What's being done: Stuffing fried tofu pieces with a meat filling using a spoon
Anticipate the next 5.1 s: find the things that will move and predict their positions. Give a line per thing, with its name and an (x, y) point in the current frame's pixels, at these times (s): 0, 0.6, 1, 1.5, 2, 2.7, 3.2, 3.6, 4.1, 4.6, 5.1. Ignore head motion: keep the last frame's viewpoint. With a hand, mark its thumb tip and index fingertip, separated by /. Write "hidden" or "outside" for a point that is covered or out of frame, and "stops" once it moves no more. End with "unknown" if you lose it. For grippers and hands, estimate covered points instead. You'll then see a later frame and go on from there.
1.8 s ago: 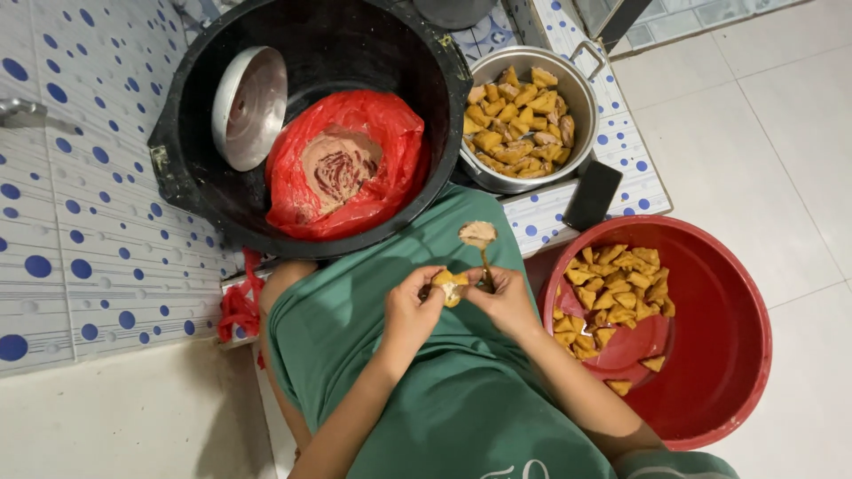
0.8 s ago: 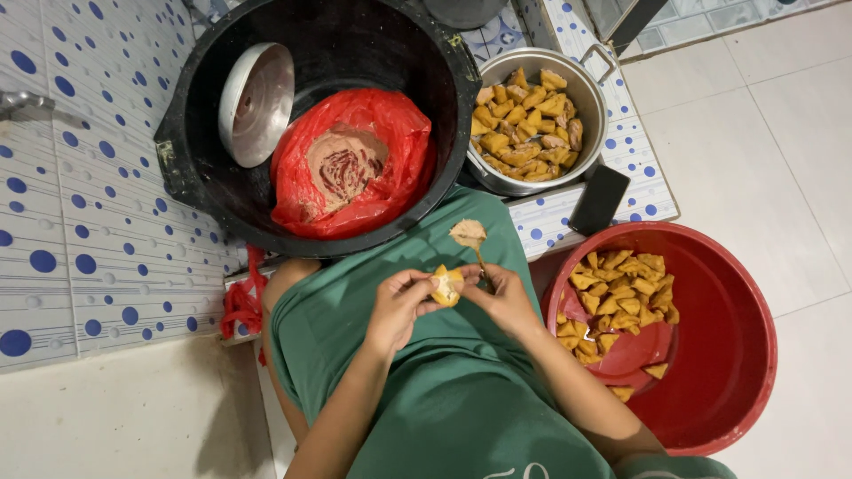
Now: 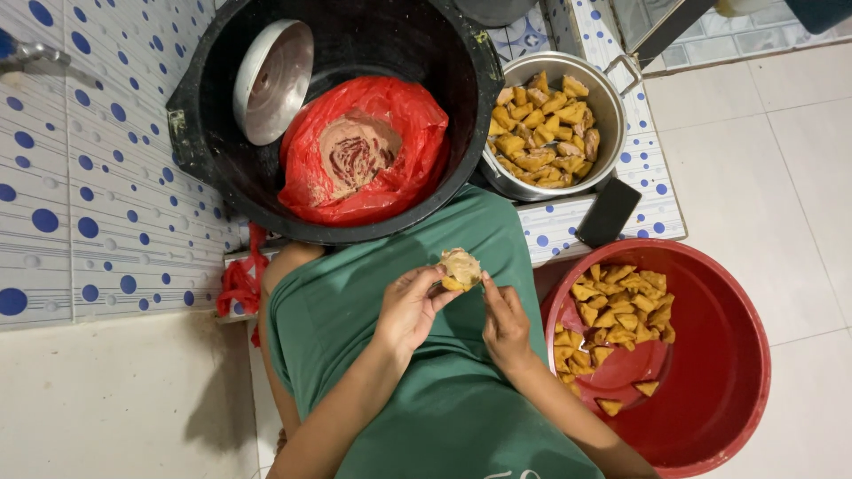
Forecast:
metal spoon: (474, 273) (486, 277) (475, 276) (477, 276) (463, 264) (379, 148) (367, 136) (360, 132) (373, 177) (403, 241) (417, 214)
fried tofu piece: (457, 274) (421, 246) (428, 248) (429, 254) (413, 251) (384, 237) (376, 228) (371, 228) (350, 221) (372, 240) (352, 229)
left hand: (444, 268)/(443, 271) (410, 250)/(411, 250) (422, 257)/(413, 252) (418, 257)/(413, 254) (402, 252)/(399, 249) (376, 241)/(371, 238) (371, 234)/(362, 232) (365, 235)/(357, 233) (342, 226)/(341, 229) (355, 243)/(355, 247) (340, 238)/(338, 237)
right hand: (492, 298)/(485, 277) (508, 299)/(494, 277) (497, 294)/(477, 284) (508, 292)/(482, 281) (492, 279)/(475, 282) (392, 154)/(393, 161) (375, 152)/(370, 119) (375, 151)/(371, 155) (395, 190)/(382, 193) (435, 258)/(411, 244) (447, 239)/(421, 223)

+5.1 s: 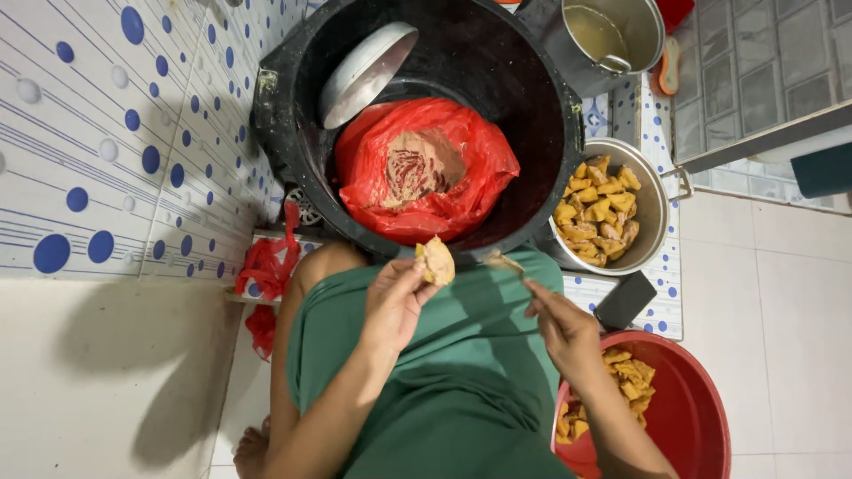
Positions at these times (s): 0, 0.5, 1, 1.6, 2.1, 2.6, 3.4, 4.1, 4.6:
metal spoon: (516, 271) (493, 300) (491, 312) (501, 305) (529, 286) (539, 292) (611, 350) (648, 380) (589, 379)
fried tofu piece: (435, 261) (457, 283) (457, 283) (461, 295) (474, 321) (511, 331) (572, 181) hidden hidden
left hand: (420, 266)/(418, 265) (448, 291)/(439, 282) (446, 286)/(440, 277) (453, 291)/(451, 277) (466, 310)/(471, 303) (495, 323)/(494, 320) (478, 275)/(483, 275) (473, 286)/(477, 288) (476, 298)/(483, 299)
right hand: (538, 305)/(521, 282) (520, 318)/(500, 305) (514, 332)/(494, 319) (526, 324)/(506, 308) (531, 313)/(526, 282) (525, 338)/(522, 308) (574, 194)/(578, 187) (616, 376)/(626, 376) (558, 374)/(573, 370)

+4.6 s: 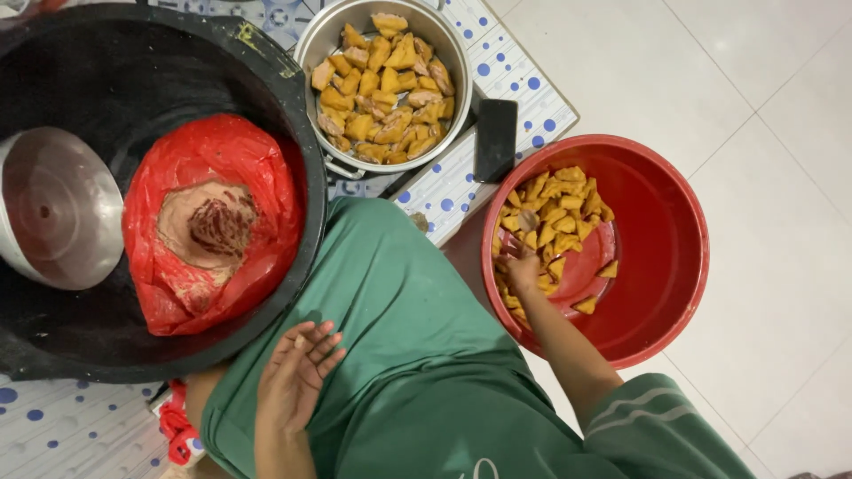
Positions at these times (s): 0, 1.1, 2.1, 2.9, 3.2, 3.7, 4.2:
metal spoon: (524, 233) (395, 298) (380, 302) (284, 291) (233, 286) (214, 182) (218, 182)
fried tofu piece: hidden (370, 331) (365, 335) (296, 330) (269, 328) (239, 339) (230, 342)
left hand: (300, 338)/(313, 326) (375, 346)/(361, 318) (357, 343)/(346, 322) (294, 332)/(286, 328) (266, 333)/(262, 330) (244, 348)/(232, 344) (233, 347)/(227, 346)
right hand: (496, 254)/(508, 235) (375, 346)/(373, 317) (382, 331)/(368, 326) (297, 319)/(295, 322) (257, 320)/(248, 307) (230, 195)/(215, 172) (246, 190)/(227, 175)

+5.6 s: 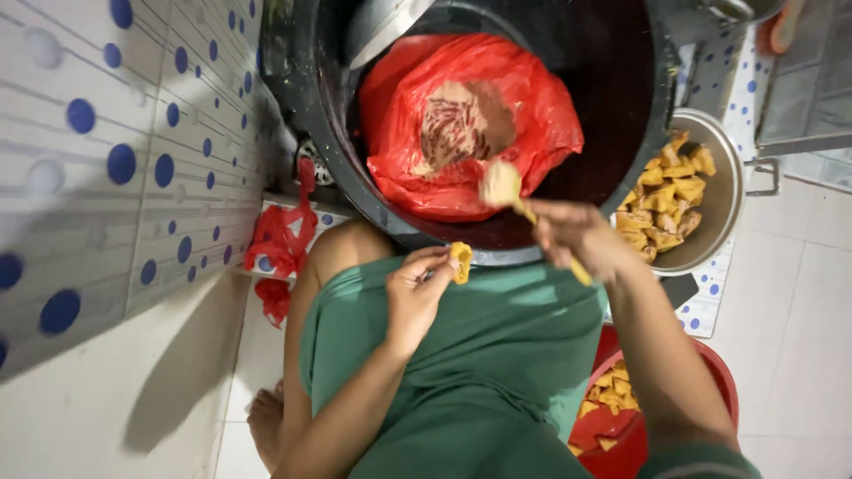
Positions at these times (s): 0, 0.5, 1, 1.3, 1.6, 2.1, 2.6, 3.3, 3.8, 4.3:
metal spoon: (527, 214) (524, 297) (523, 319) (530, 334) (570, 326) (548, 347) (566, 332) (534, 349) (591, 345) (555, 365)
fried tofu piece: (459, 262) (487, 290) (501, 307) (507, 320) (482, 287) (519, 318) (496, 305) (513, 331) (501, 307) (511, 328)
left hand: (455, 264)/(452, 259) (485, 290)/(484, 286) (488, 301)/(485, 303) (484, 314)/(486, 317) (469, 288)/(466, 287) (510, 321)/(504, 312) (487, 307)/(482, 303) (491, 324)/(494, 325) (483, 306)/(485, 305) (498, 324)/(493, 316)
right hand: (550, 233)/(530, 204) (536, 337)/(534, 310) (545, 359)/(534, 332) (553, 373)/(542, 350) (576, 368)/(577, 342) (562, 369)/(550, 348) (574, 362)/(566, 339) (552, 378)/(542, 359) (598, 376)/(593, 353) (585, 392)/(561, 372)

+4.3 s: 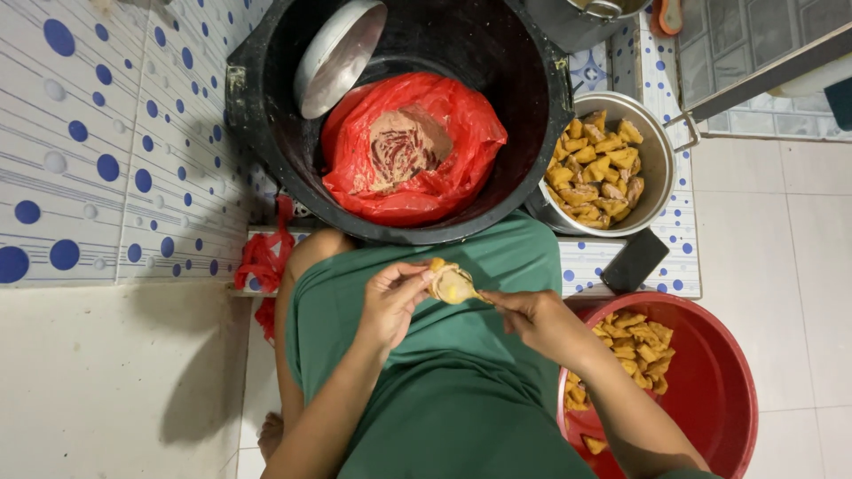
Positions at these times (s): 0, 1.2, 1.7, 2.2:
metal spoon: (475, 294) (507, 275) (654, 180) (687, 220)
fried tofu piece: (443, 278) (487, 314) hidden hidden
left hand: (431, 276)/(426, 270) (473, 306)/(477, 305) (466, 270)/(474, 271) (461, 268)/(468, 266)
right hand: (506, 313)/(481, 299) (501, 321)/(500, 291) (631, 204)/(648, 195) (655, 231)/(670, 228)

